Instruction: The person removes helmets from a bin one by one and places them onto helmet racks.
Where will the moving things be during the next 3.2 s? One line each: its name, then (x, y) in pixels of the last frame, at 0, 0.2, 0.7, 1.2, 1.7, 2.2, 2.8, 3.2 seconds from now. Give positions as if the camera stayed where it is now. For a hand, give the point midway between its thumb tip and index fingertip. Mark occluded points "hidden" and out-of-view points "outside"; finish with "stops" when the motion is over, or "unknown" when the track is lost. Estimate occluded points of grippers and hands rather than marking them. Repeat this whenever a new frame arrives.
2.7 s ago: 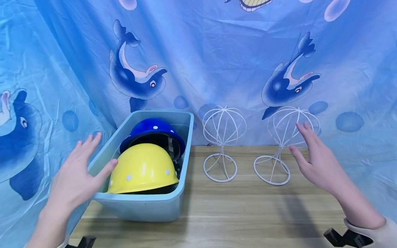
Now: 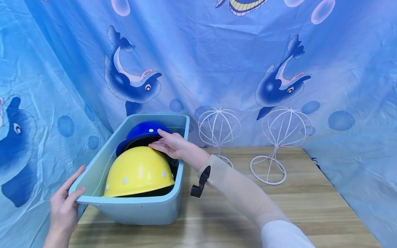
blue helmet: (146, 135) (145, 134) (144, 134) (143, 131) (148, 122) (153, 109) (170, 92) (186, 80)
right hand: (154, 135) (152, 132) (151, 132) (150, 131) (159, 130) (168, 119) (186, 110) (207, 103)

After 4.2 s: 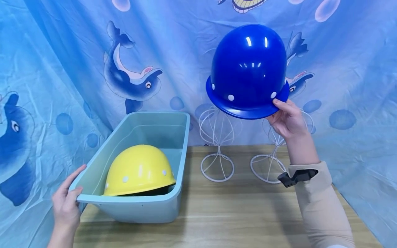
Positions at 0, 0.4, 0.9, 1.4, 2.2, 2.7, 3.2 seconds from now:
blue helmet: (249, 72) (266, 75) (286, 82) (293, 94) (297, 106) (291, 114) (289, 120)
right hand: (269, 91) (286, 98) (307, 106) (315, 116) (318, 125) (313, 129) (312, 135)

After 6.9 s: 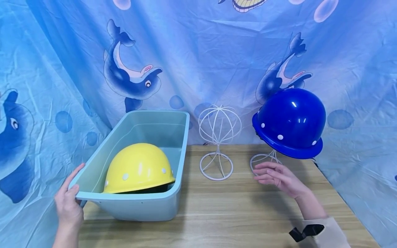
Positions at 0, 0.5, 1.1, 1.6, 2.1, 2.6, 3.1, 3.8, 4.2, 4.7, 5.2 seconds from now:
yellow helmet: (139, 168) (139, 168) (139, 168) (139, 168) (139, 168) (135, 168) (135, 165) (135, 169) (131, 168) (140, 146) (150, 124)
right hand: (260, 171) (237, 177) (207, 179) (185, 169) (161, 172) (149, 180) (155, 155) (152, 151) (144, 152) (155, 144) (162, 138)

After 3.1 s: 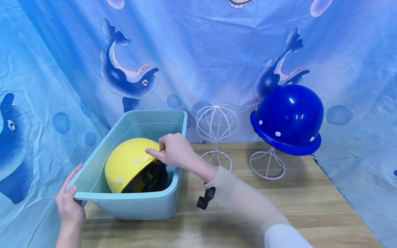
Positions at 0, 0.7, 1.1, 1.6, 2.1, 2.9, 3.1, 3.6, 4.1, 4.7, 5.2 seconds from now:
yellow helmet: (133, 164) (134, 168) (130, 168) (137, 145) (147, 123) (179, 85) (192, 82) (211, 78) (220, 80) (222, 87) (220, 95)
right hand: (152, 154) (149, 150) (142, 151) (152, 143) (159, 137) (191, 118) (198, 115) (214, 112) (222, 110) (221, 114) (218, 120)

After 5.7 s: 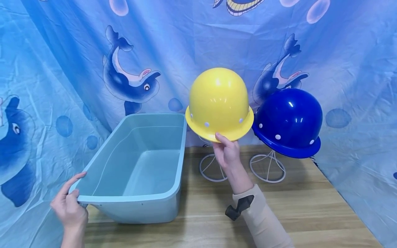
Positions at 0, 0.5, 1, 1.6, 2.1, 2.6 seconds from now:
yellow helmet: (220, 105) (220, 110) (218, 113) (218, 118) (219, 119) (219, 122)
right hand: (216, 128) (216, 131) (214, 134) (214, 138) (214, 140) (215, 145)

